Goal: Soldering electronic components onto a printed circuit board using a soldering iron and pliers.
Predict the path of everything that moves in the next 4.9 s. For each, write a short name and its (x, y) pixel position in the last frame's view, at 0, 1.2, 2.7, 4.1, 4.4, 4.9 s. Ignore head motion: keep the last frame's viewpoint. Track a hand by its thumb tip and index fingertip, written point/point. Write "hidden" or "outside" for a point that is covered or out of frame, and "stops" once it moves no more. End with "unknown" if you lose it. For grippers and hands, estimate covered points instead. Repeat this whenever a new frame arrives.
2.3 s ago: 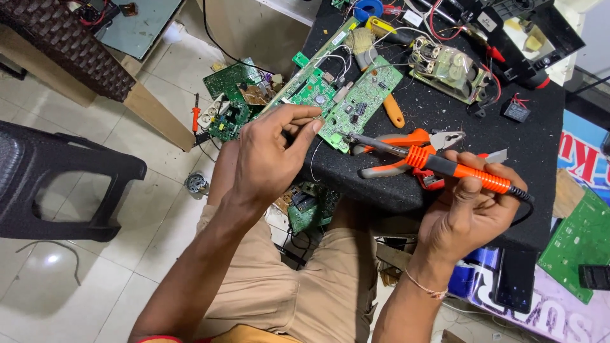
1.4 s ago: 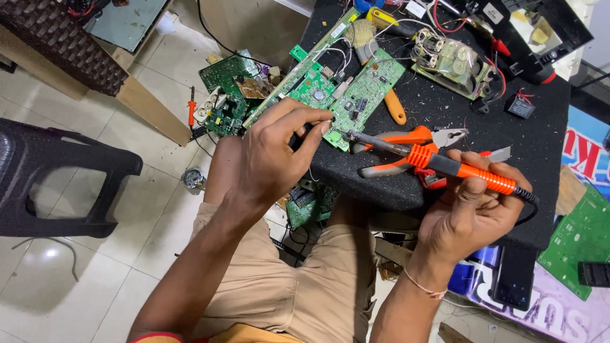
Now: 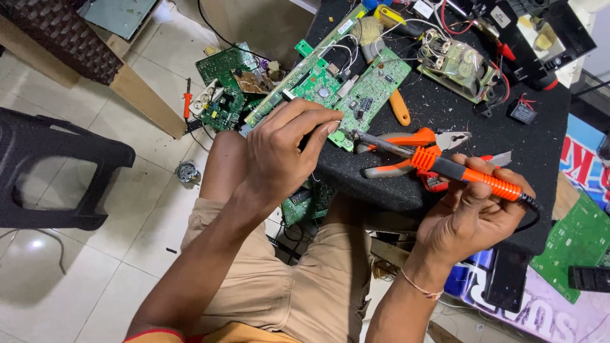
right hand: (482, 183)/(501, 177) (481, 185)/(498, 181) (489, 165)/(507, 162) (479, 173)/(493, 169) (479, 176)/(492, 172) (480, 174)/(495, 174)

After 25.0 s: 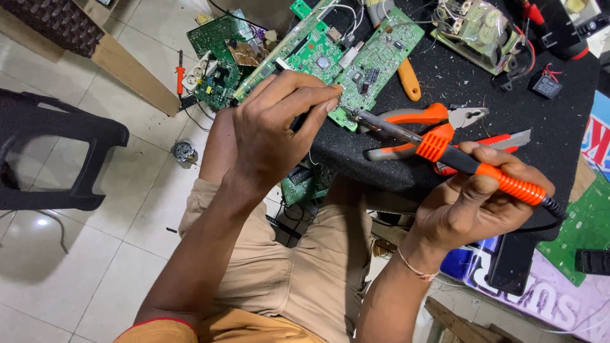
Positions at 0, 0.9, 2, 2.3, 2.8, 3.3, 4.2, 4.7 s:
thin silver solder wire: (310, 151) (310, 150) (314, 145) (315, 145) (317, 142) (320, 139) (325, 133) (323, 133)
left hand: (334, 96)/(337, 92) (336, 97)/(339, 93) (341, 96)/(345, 95) (341, 98)/(347, 98) (345, 96)/(346, 95) (346, 100)/(346, 101) (347, 103)/(345, 102) (344, 97)/(346, 92)
right hand: (490, 176)/(507, 171) (489, 177)/(507, 171) (488, 173)/(507, 168) (487, 164)/(504, 170) (465, 172)/(497, 165) (473, 167)/(504, 170) stops

